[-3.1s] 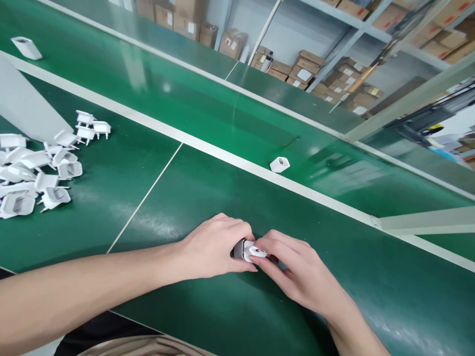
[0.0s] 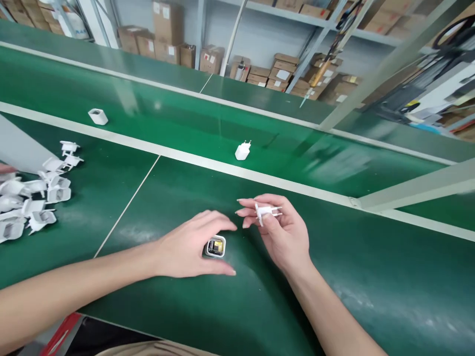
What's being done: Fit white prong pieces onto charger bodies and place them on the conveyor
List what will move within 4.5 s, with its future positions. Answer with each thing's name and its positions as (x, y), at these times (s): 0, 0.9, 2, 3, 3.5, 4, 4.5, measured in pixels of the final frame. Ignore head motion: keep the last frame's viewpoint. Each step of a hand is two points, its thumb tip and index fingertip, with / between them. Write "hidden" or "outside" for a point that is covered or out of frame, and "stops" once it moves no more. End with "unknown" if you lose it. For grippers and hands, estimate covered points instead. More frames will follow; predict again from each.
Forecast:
white charger body: (215, 246) (211, 240) (202, 239) (198, 239) (228, 132) (263, 140) (263, 140)
white prong piece: (264, 213) (207, 221) (175, 225) (184, 227) (237, 129) (272, 130) (272, 130)
white charger body: (98, 117) (98, 117) (98, 117) (98, 117) (98, 117) (171, 131) (216, 140)
left hand: (233, 264)/(236, 228) (227, 263)/(223, 240) (227, 258)/(220, 241) (226, 256)/(216, 243) (233, 162)/(228, 150) (218, 145)/(219, 132) (221, 147)/(219, 140)
right hand: (261, 210)/(256, 202) (231, 218)/(229, 222) (220, 242)/(220, 248) (216, 242)/(224, 252) (258, 202)/(257, 196) (257, 203)/(256, 199) (253, 204)/(252, 199)

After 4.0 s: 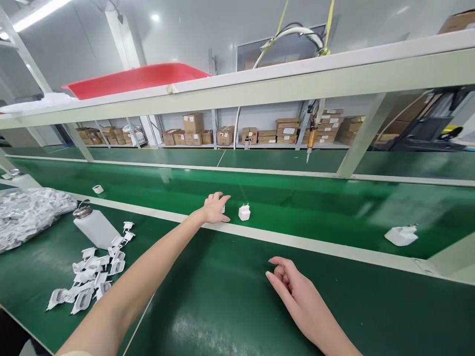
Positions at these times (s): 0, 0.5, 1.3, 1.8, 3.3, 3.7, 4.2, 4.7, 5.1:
white charger body: (190, 215) (223, 214) (230, 296) (230, 312) (234, 314) (241, 328) stops
white prong piece: (117, 267) (117, 267) (117, 267) (120, 254) (226, 271) (225, 274) (239, 289) (247, 315) (245, 318)
left hand: (230, 213)/(230, 201) (232, 215)/(230, 208) (206, 251)/(209, 244) (112, 269)/(122, 265) (233, 273)/(238, 271) (237, 280)/(238, 274) (241, 308)/(248, 291) (254, 350)/(259, 311) (251, 344)/(250, 308)
right hand: (271, 272)/(270, 267) (266, 273)/(268, 267) (245, 300)/(242, 276) (229, 317)/(238, 302) (236, 343)/(232, 307) outside/(241, 305) (255, 302)/(254, 288) (249, 317)/(247, 296) (250, 333)/(245, 300)

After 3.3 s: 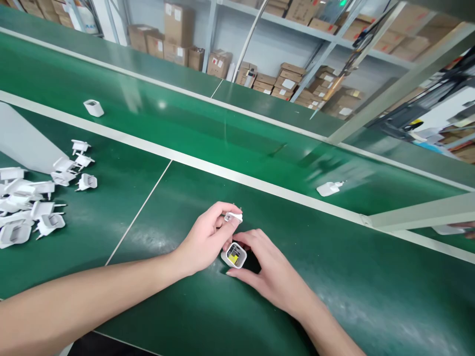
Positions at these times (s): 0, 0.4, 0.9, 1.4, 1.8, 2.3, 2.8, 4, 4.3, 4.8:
white charger body: (235, 255) (240, 266) (240, 266) (240, 266) (240, 266) (240, 266) (232, 272) (231, 270) (231, 270) (230, 266)
white prong piece: (233, 217) (233, 220) (247, 236) (256, 261) (254, 264) (257, 262) (242, 277) (240, 269) stops
left hand: (241, 219)/(240, 216) (246, 227)/(241, 219) (244, 251)/(256, 237) (255, 287)/(272, 259) (252, 282)/(257, 254) (250, 268)/(254, 249) (245, 303)/(242, 270) (241, 286)/(240, 271) (240, 284)/(238, 271) (240, 285)/(233, 271)
right hand: (230, 274)/(228, 246) (237, 289)/(239, 246) (267, 251)/(258, 234) (254, 261)/(253, 242) (258, 278)/(255, 248) (255, 272)/(256, 254) (248, 285)/(243, 277) (239, 273)/(240, 273) (239, 271)/(243, 278) (236, 270)/(245, 277)

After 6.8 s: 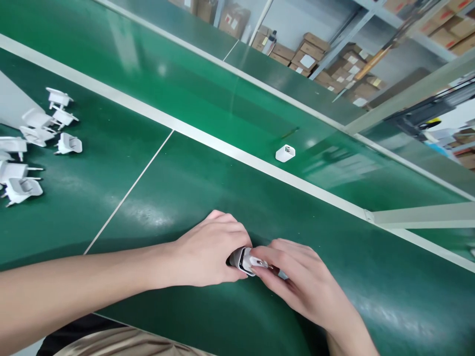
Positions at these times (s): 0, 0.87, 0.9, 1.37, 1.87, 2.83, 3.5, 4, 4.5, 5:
white charger body: (239, 259) (237, 258) (237, 259) (237, 258) (254, 226) hidden hidden hidden hidden hidden
white charger body: (285, 153) (285, 153) (285, 153) (285, 153) (285, 153) (215, 207) hidden hidden (217, 207) (217, 215)
white prong piece: (69, 144) (69, 144) (69, 144) (69, 144) (69, 144) hidden hidden hidden (261, 190) (242, 205)
left hand: (246, 276)/(241, 259) (247, 273)/(242, 258) (247, 273)/(242, 258) (247, 270)/(242, 257) (259, 237)/(260, 218) (88, 140)/(87, 133) (262, 209)/(261, 191) unknown
right hand: (257, 264)/(252, 260) (251, 263)/(252, 267) (251, 263)/(252, 267) (249, 262)/(252, 268) (339, 191)/(335, 183) (211, 215)/(210, 189) unknown

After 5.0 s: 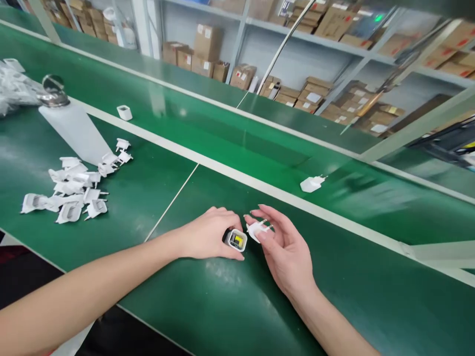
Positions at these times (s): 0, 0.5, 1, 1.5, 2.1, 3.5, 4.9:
white charger body: (235, 239) (231, 239) (235, 242) (238, 245) (242, 246) (244, 250) (228, 236)
white prong piece: (258, 230) (241, 239) (244, 242) (246, 243) (250, 241) (251, 246) (238, 237)
left hand: (243, 265)/(240, 240) (245, 257)/(235, 240) (247, 259)/(234, 240) (250, 260)/(235, 240) (250, 259)/(233, 240) stops
right hand: (259, 232)/(262, 210) (239, 243)/(237, 237) (239, 244)/(240, 241) (240, 243)/(240, 241) (246, 239)/(243, 238) (242, 244)/(237, 234) (236, 244)/(236, 233)

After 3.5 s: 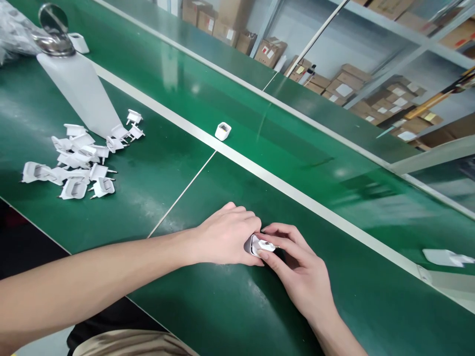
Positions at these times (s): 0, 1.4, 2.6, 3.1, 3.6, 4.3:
white charger body: (251, 245) (247, 241) (229, 99) (323, 153) stops
white prong piece: (262, 245) (245, 230) (264, 128) (277, 142) stops
white charger body: (223, 131) (223, 131) hidden (235, 195) (220, 209) (227, 211)
white prong piece: (136, 132) (136, 132) (136, 132) (170, 147) (207, 164) (269, 185)
left hand: (264, 261)/(249, 241) (263, 260)/(249, 242) (238, 126)/(246, 103) (184, 108)/(181, 102) (211, 163)/(219, 147) (236, 225)/(242, 210)

